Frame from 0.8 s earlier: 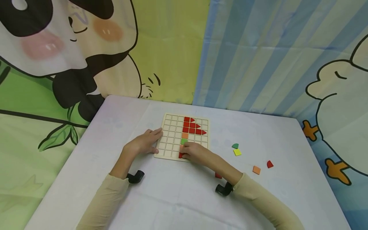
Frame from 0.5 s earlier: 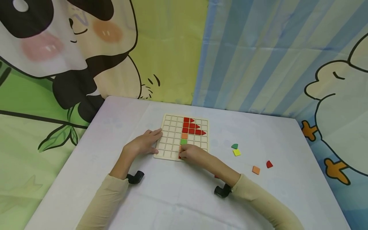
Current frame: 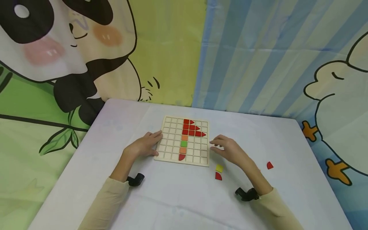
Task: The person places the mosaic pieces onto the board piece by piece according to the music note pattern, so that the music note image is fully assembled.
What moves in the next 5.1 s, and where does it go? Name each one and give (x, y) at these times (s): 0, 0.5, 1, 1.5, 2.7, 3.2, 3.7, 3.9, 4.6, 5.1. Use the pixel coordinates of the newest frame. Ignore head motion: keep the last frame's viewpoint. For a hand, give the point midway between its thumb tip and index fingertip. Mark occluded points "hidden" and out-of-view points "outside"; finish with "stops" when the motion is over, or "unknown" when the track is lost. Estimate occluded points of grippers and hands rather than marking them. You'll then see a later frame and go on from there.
yellow square tile: (236, 154) (236, 154) (236, 154) (235, 154) (196, 142) (178, 151) (175, 157) stops
right hand: (209, 148) (232, 152) (235, 157) (233, 157) (194, 144) (177, 154) (173, 159) (173, 159) (173, 161) (198, 148)

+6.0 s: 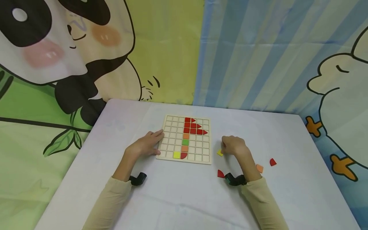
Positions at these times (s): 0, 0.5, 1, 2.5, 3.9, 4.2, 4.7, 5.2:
yellow square tile: (220, 153) (220, 147) (192, 141) (176, 148) stops
right hand: (222, 151) (220, 149) (189, 144) (173, 153) (216, 124) (213, 124) (230, 137) (234, 144)

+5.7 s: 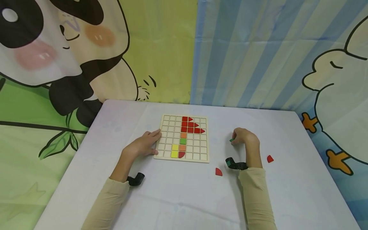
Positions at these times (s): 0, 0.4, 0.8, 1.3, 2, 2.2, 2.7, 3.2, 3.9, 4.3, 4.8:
green quarter-circle tile: (232, 140) (225, 132) (217, 123) (204, 123) (184, 130) (181, 131) (178, 134) (175, 137) (174, 141) stops
right hand: (232, 143) (225, 134) (215, 124) (202, 124) (182, 130) (179, 132) (178, 136) (172, 137) (171, 140) stops

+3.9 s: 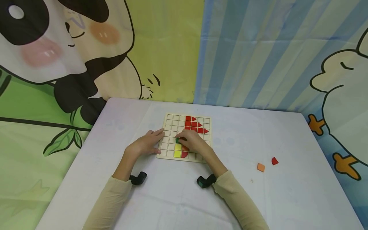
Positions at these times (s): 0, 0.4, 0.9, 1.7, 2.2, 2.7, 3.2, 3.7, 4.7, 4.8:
right hand: (175, 140) (175, 140) (176, 142) (184, 133) (204, 122) (212, 119) (217, 118) (218, 118) (217, 119) (217, 123)

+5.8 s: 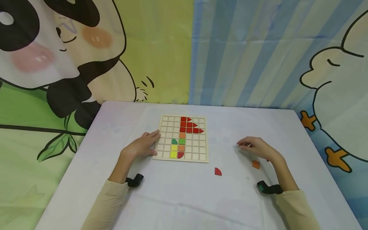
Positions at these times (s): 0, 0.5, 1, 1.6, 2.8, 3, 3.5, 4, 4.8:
red quarter-circle tile: (218, 172) (218, 172) (218, 172) (217, 169) (210, 153) (203, 150) (180, 143) (165, 146) (165, 151)
right hand: (238, 148) (217, 161) (214, 169) (214, 170) (207, 157) (200, 153) (179, 143) (164, 145) (164, 152)

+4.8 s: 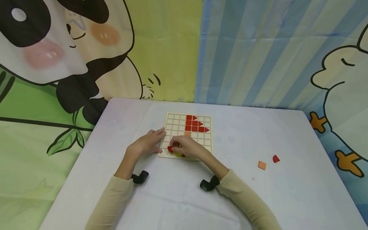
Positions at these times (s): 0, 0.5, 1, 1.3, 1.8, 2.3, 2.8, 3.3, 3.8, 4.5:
right hand: (169, 150) (170, 153) (170, 152) (168, 152) (169, 152) (170, 153) (186, 137) (233, 121) (258, 155) (262, 166)

